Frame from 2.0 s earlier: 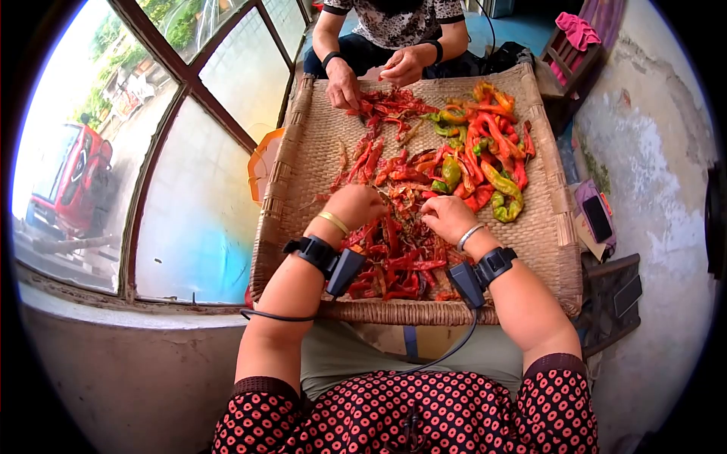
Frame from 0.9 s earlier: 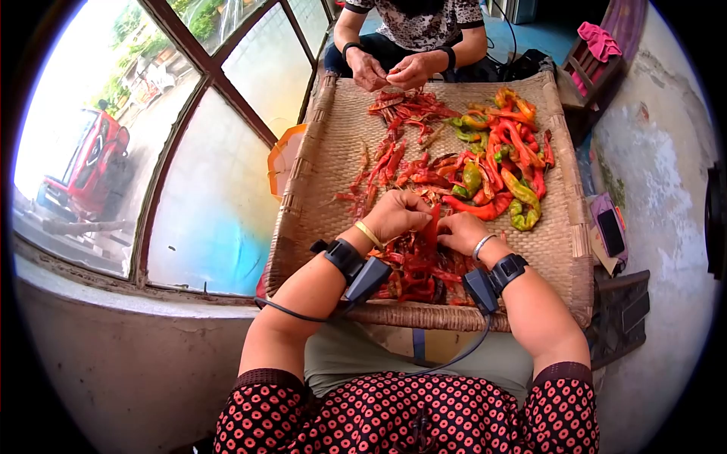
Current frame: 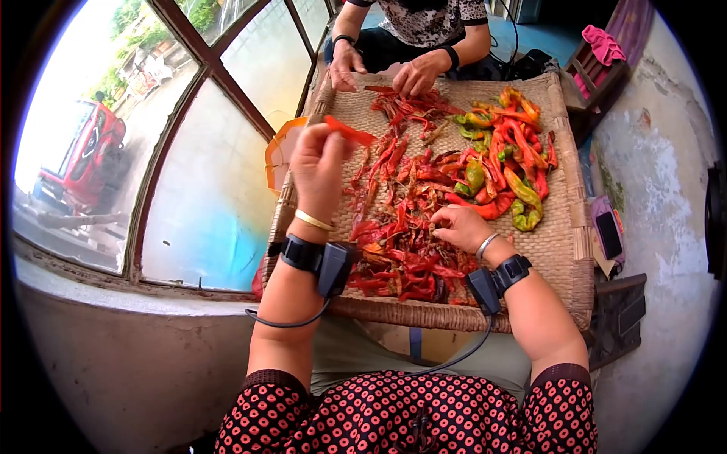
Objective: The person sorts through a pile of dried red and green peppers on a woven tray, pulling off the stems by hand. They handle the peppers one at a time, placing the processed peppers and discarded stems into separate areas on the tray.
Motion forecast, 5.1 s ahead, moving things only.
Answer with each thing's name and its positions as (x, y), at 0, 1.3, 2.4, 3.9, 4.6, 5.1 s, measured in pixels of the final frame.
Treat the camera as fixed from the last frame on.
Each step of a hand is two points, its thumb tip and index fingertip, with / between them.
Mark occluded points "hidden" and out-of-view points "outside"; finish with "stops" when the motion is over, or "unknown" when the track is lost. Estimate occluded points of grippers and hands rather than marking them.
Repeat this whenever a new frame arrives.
small red dried pepper: hidden hidden hidden hidden (430, 214) (426, 185)
left hand: (336, 131)/(338, 128) (433, 206)/(438, 195) (405, 185)/(409, 172) (401, 218)/(400, 214) (425, 221)/(421, 219) (422, 194)/(426, 196)
right hand: (436, 227)/(436, 218) (434, 213)/(431, 217) (436, 226)/(435, 219) (430, 237)/(427, 216) (433, 215)/(441, 228) (440, 196)/(441, 206)

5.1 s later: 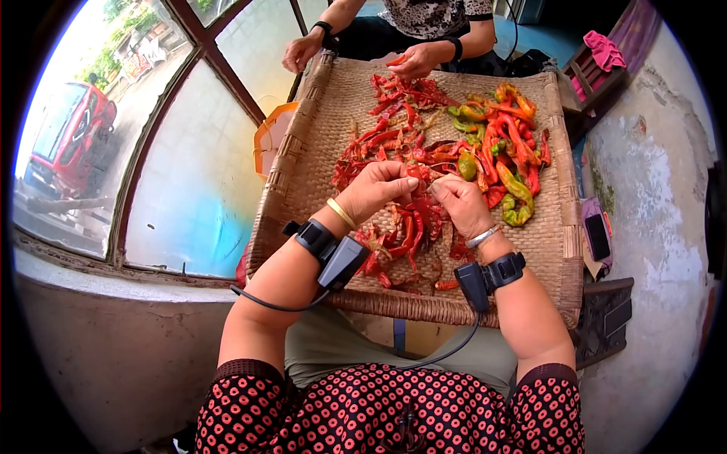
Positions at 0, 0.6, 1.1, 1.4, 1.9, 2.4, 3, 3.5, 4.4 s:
small red dried pepper: (418, 174) (409, 155) hidden hidden hidden hidden hidden hidden hidden
dark red dried pepper: hidden (424, 196) (414, 203) (421, 195) (410, 204) hidden hidden hidden hidden
short red dried pepper: hidden hidden hidden hidden hidden (408, 194) (402, 156) hidden hidden
left hand: (414, 182)/(417, 185) (397, 159)/(391, 156) (282, 117)/(273, 106) (412, 189)/(412, 178) (398, 184)/(386, 183) (401, 202)/(392, 196) (397, 165)/(398, 161) (296, 120)/(287, 107) (421, 205)/(418, 207)
right hand: (431, 185)/(432, 196) (434, 188)/(432, 189) (426, 195)/(424, 197) (426, 195)/(423, 195) (426, 203)/(424, 198) (429, 220)/(419, 200) (443, 219)/(435, 215) (446, 218)/(445, 218) (426, 193)/(424, 188)

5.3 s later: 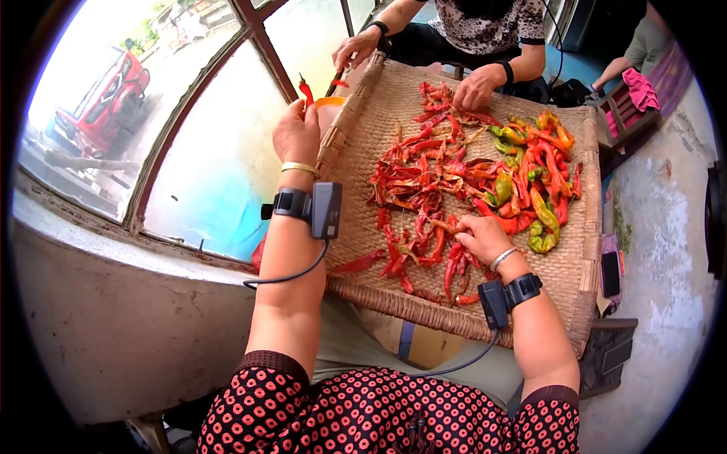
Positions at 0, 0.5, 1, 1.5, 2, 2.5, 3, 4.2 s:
thin orange dried pepper: hidden (458, 211) (459, 195) (329, 74) hidden hidden hidden hidden
long red dried pepper: (359, 263) (359, 263) (359, 263) (359, 263) (370, 263) (381, 262) (392, 261) hidden
left hand: (317, 106)/(307, 106) (448, 210)/(452, 196) (442, 196)/(443, 189) (315, 94)/(310, 85) (441, 215)/(446, 202) (393, 255)/(382, 248) (376, 250)/(371, 243) (448, 247)/(448, 251)
right hand: (458, 234)/(460, 228) (457, 221)/(459, 222) (471, 203)/(468, 200) (468, 213)/(464, 210) (464, 209)/(458, 207) (464, 214)/(463, 220) (468, 217)/(467, 218) (459, 206)/(448, 213)

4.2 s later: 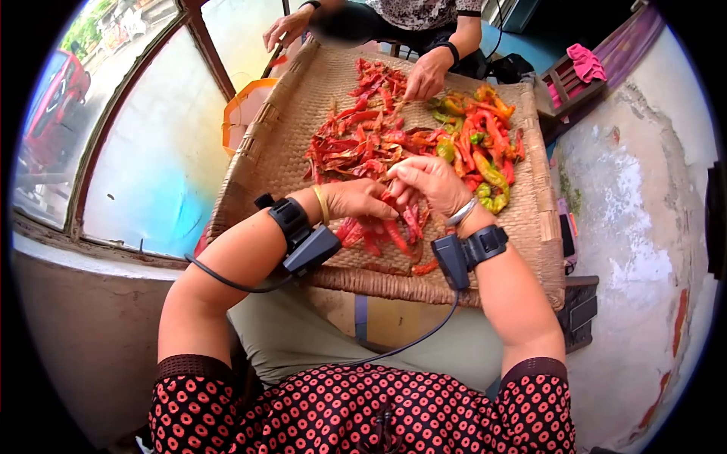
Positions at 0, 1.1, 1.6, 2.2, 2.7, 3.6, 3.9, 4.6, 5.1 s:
small orange-red pepper: (425, 268) hidden hidden (395, 170) hidden hidden hidden hidden hidden
red dried pepper: hidden hidden hidden hidden hidden hidden hidden (374, 168) (251, 80)
left hand: (394, 211)/(394, 217) (383, 188)/(370, 189) (384, 235)/(372, 243) (387, 171)/(381, 191) (392, 153)/(384, 172) (393, 174)/(380, 180) (390, 179)/(375, 183) (364, 162)/(351, 162) (231, 78)/(234, 67)
right hand: (402, 164)/(390, 174) (372, 235)/(370, 228) (382, 244)/(385, 237) (407, 184)/(402, 173) (456, 215)/(466, 207) (456, 223)/(469, 221) (422, 206)/(430, 205) (394, 180)/(396, 173) (391, 184)/(394, 177)

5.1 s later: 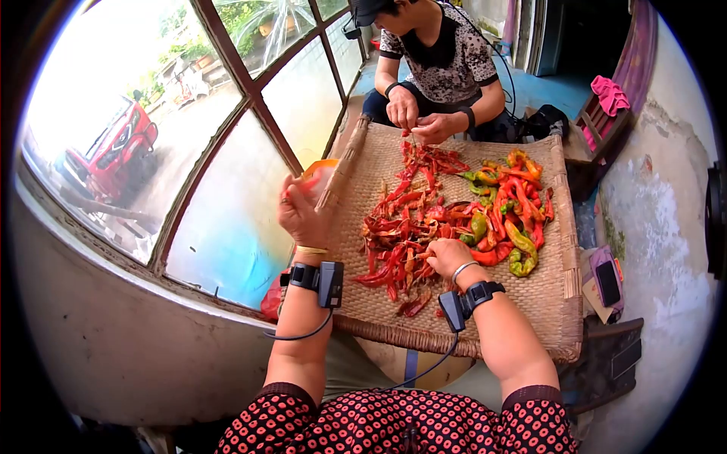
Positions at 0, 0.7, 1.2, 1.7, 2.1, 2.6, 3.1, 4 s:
orange-brown dried pepper: hidden (413, 238) (375, 193) hidden hidden hidden hidden hidden
orange-red dried pepper: hidden hidden hidden hidden hidden (413, 248) (365, 184) hidden
left hand: (296, 183)/(296, 171) (413, 239)/(413, 233) (366, 195)/(366, 185) (326, 187)/(320, 177) (414, 270)/(414, 260) (413, 246)/(414, 243) (351, 186)/(350, 180) (404, 264)/(407, 254)
right hand: (429, 256)/(432, 251) (414, 239)/(417, 235) (412, 258)/(409, 243) (418, 277)/(411, 261) (426, 278)/(421, 269) (418, 249)/(422, 245) (420, 251)/(424, 242) (431, 268)/(427, 260)

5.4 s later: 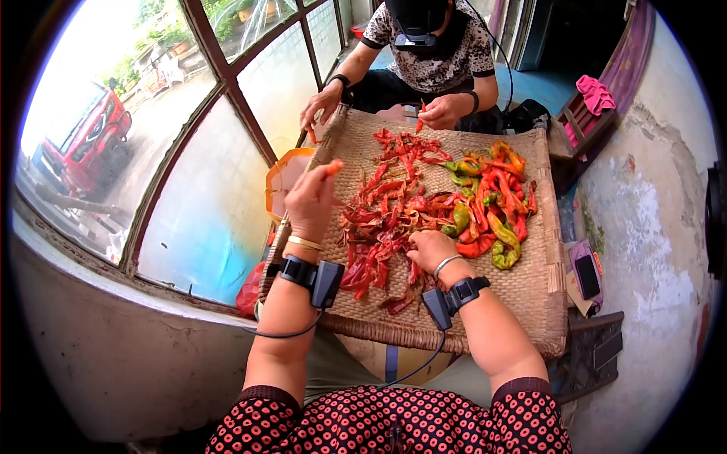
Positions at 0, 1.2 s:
light red dried pepper: (332, 169) (355, 149)
left hand: (333, 175)/(333, 168) (398, 232)/(396, 226)
right hand: (409, 249)/(415, 239) (401, 233)/(404, 231)

